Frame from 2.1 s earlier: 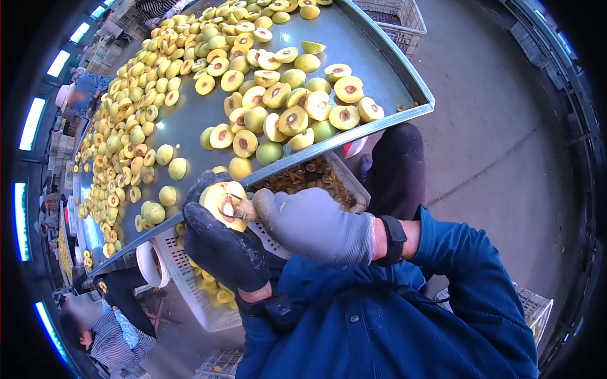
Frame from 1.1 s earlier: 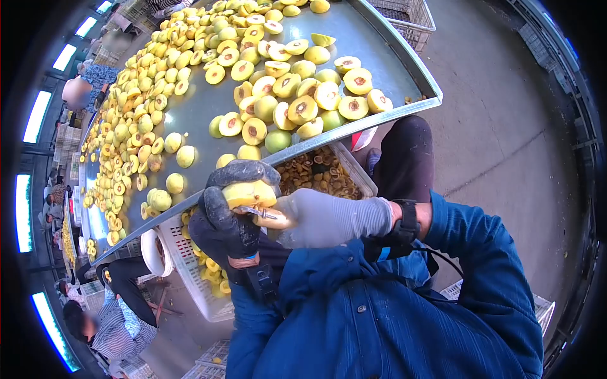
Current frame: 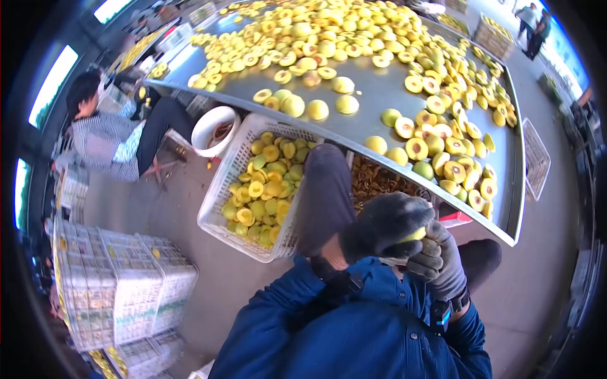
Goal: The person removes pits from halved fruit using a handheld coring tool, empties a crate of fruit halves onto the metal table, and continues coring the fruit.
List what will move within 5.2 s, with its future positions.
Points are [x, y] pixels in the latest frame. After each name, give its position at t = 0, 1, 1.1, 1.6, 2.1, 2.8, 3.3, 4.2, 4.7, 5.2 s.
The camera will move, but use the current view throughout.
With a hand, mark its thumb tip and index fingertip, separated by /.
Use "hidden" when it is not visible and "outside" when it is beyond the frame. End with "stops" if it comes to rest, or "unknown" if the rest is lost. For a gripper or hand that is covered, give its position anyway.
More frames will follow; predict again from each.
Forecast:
wooden-handled coring tool: [403, 268] [410, 231] [416, 231] [448, 159] [427, 193] [416, 202] [451, 206] [411, 235] [413, 234] [462, 176]
yellow peach half: [405, 127] [405, 127] [405, 127] [423, 143] [418, 175] [430, 184] [452, 187] [338, 153] hidden hidden
left hand: [418, 249]/[430, 215] [381, 126]/[381, 112] [410, 129]/[407, 113] [432, 146]/[425, 131] [425, 161]/[420, 148] [433, 164]/[436, 168] [461, 153]/[461, 168] [325, 128]/[343, 132] [425, 159]/[422, 135] [427, 150]/[426, 137]
right hand: [431, 219]/[439, 246] [405, 240]/[416, 235] [410, 239]/[419, 235] [441, 162]/[444, 159] [426, 204]/[433, 199] [418, 221]/[422, 210] [446, 219]/[435, 225] [414, 243]/[419, 241] [412, 242]/[417, 238] [454, 180]/[457, 181]

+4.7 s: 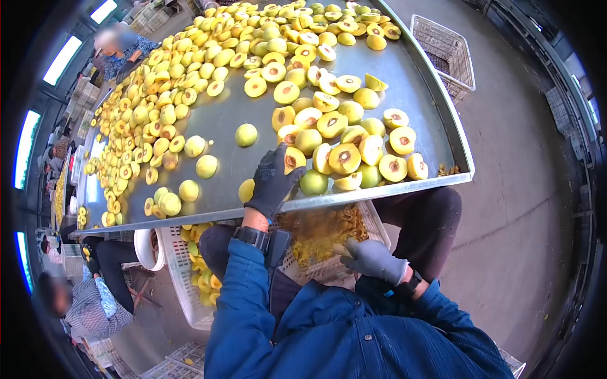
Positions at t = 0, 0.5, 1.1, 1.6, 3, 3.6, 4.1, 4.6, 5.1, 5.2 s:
wooden-handled coring tool: [341, 250] [348, 169] [309, 241] [309, 253] [314, 278] [351, 249] [352, 192] [306, 249] stops
yellow peach half: [292, 160] [291, 162] [273, 237] [288, 251] [290, 236] hidden hidden hidden hidden hidden
yellow peach half: [289, 135] [289, 135] [289, 135] [289, 135] [289, 135] [289, 135] [283, 164] [283, 243] [295, 263] [298, 264]
left hand: [303, 169]/[285, 145] [295, 163]/[287, 149] [243, 237]/[261, 205] [258, 244]/[282, 216] [257, 232]/[289, 213] [220, 190]/[211, 177] [282, 164]/[276, 149] [261, 236]/[263, 198] [299, 249]/[280, 214] [302, 250]/[280, 219]
right hand: [344, 260]/[349, 250] [338, 185]/[347, 176] [314, 255]/[312, 244] [323, 263]/[315, 254] [310, 297]/[306, 277] [354, 258]/[361, 251] [337, 206]/[343, 184] [304, 260]/[309, 250] [324, 270]/[310, 250] [329, 277]/[313, 251]

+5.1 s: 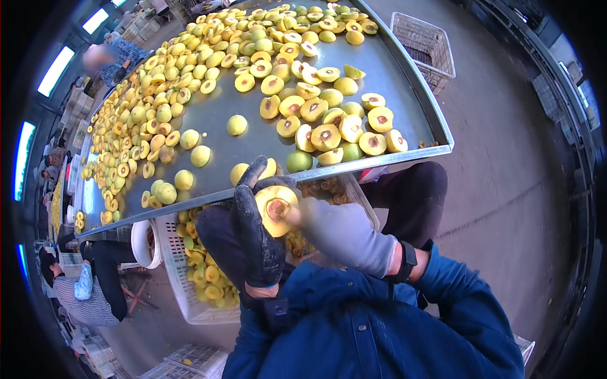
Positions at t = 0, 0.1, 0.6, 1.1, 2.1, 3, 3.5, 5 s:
wooden-handled coring tool: [291, 215] [292, 215] [308, 212] [305, 240] [342, 232] [340, 234] [345, 216] [293, 219]
yellow peach half: [276, 209] [278, 210] [288, 198] [288, 210] hidden hidden hidden hidden
yellow peach half: [241, 174] [241, 174] [241, 174] [241, 174] [241, 174] [241, 174] [231, 152] [274, 174]
left hand: [278, 190]/[261, 164] [280, 192]/[262, 168] [266, 179]/[282, 161] [263, 190]/[292, 176] [202, 260]/[198, 257] [226, 180]/[215, 166] [231, 141]/[230, 136] [250, 173]/[275, 157]
right hand: [309, 234]/[294, 211] [314, 241]/[297, 214] [301, 237]/[302, 245] [311, 266]/[316, 273] [344, 243]/[353, 234] [339, 243]/[347, 235] [341, 226]/[348, 218] [297, 232]/[304, 218]

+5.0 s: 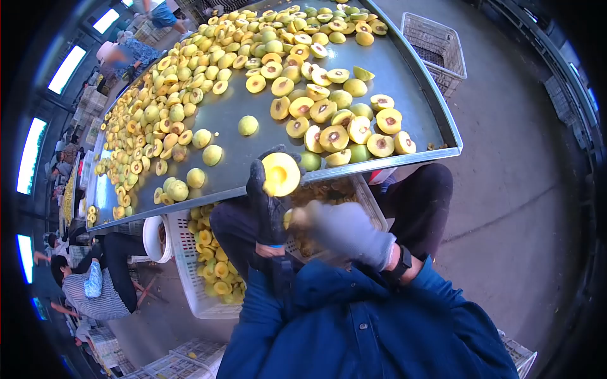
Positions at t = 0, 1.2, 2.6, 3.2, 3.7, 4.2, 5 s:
wooden-handled coring tool: [298, 218] [323, 238] [297, 178] [278, 225] [280, 234] [295, 258] [318, 201]
yellow peach half: [273, 168] [273, 168] [270, 197] [258, 216] [262, 216] [280, 236] [297, 208]
left hand: [255, 174]/[281, 158] [206, 257]/[199, 254] [269, 191]/[260, 182] [233, 220]/[242, 197] [235, 219]/[248, 198] [248, 232]/[270, 213] [288, 206]/[286, 189]
right hand: [302, 231]/[309, 218] [321, 246]/[324, 237] [284, 198]/[300, 190] [287, 236]/[291, 229] [283, 254]/[284, 238] [296, 280]/[294, 278] [313, 213]/[317, 219]

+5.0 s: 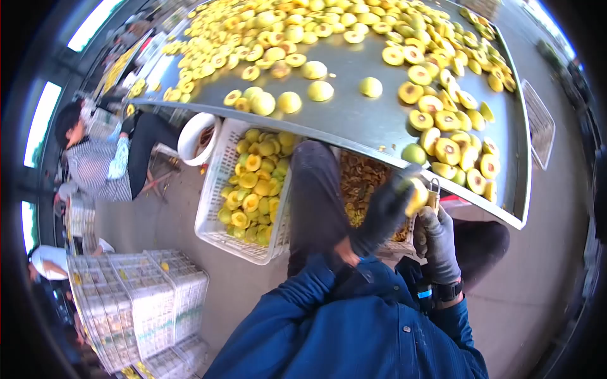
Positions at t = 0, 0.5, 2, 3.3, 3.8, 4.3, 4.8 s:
wooden-handled coring tool: [432, 200] [393, 204] [421, 206] [443, 176] [470, 174] [443, 182] [394, 177]
yellow peach half: [414, 195] [248, 195] hidden hidden hidden hidden hidden
yellow peach half: [321, 91] [321, 91] [346, 100] [436, 156] [424, 180] [414, 190] [382, 226]
left hand: [413, 189]/[414, 172] [240, 195]/[238, 191] [328, 86]/[346, 82] [429, 162]/[441, 127] [438, 167]/[433, 151] [422, 188]/[426, 167] [386, 217]/[399, 212]
right hand: [425, 208]/[419, 214] [380, 212]/[380, 213] [413, 215]/[418, 200] [433, 194]/[445, 186] [450, 185]/[462, 160] [428, 194]/[423, 194] [396, 187]/[388, 181]

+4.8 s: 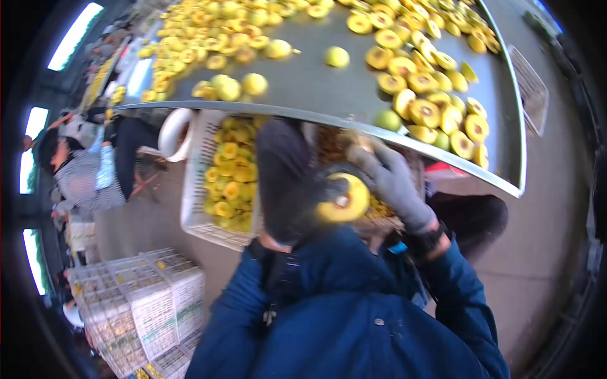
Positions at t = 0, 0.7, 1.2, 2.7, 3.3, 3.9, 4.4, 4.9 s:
wooden-handled coring tool: [357, 142] [232, 140] [231, 138] [254, 117] [253, 116] [268, 125] [403, 178] [452, 238]
yellow peach half: [342, 197] [237, 163] [236, 160] [258, 141] [258, 139] [271, 154] [366, 227] [281, 180]
left hand: [341, 186]/[361, 180] [230, 159]/[224, 150] [232, 154]/[225, 151] [252, 130]/[251, 123] [254, 133]/[251, 125] [270, 144]/[275, 133] [384, 238]/[403, 212] [258, 179]/[281, 161]
right hand: [357, 152]/[352, 147] [322, 202]/[323, 198] [321, 186]/[321, 185] [376, 178]/[379, 174] [376, 177]/[379, 175] [386, 178]/[386, 179] [373, 145]/[353, 135] [459, 222]/[446, 210]

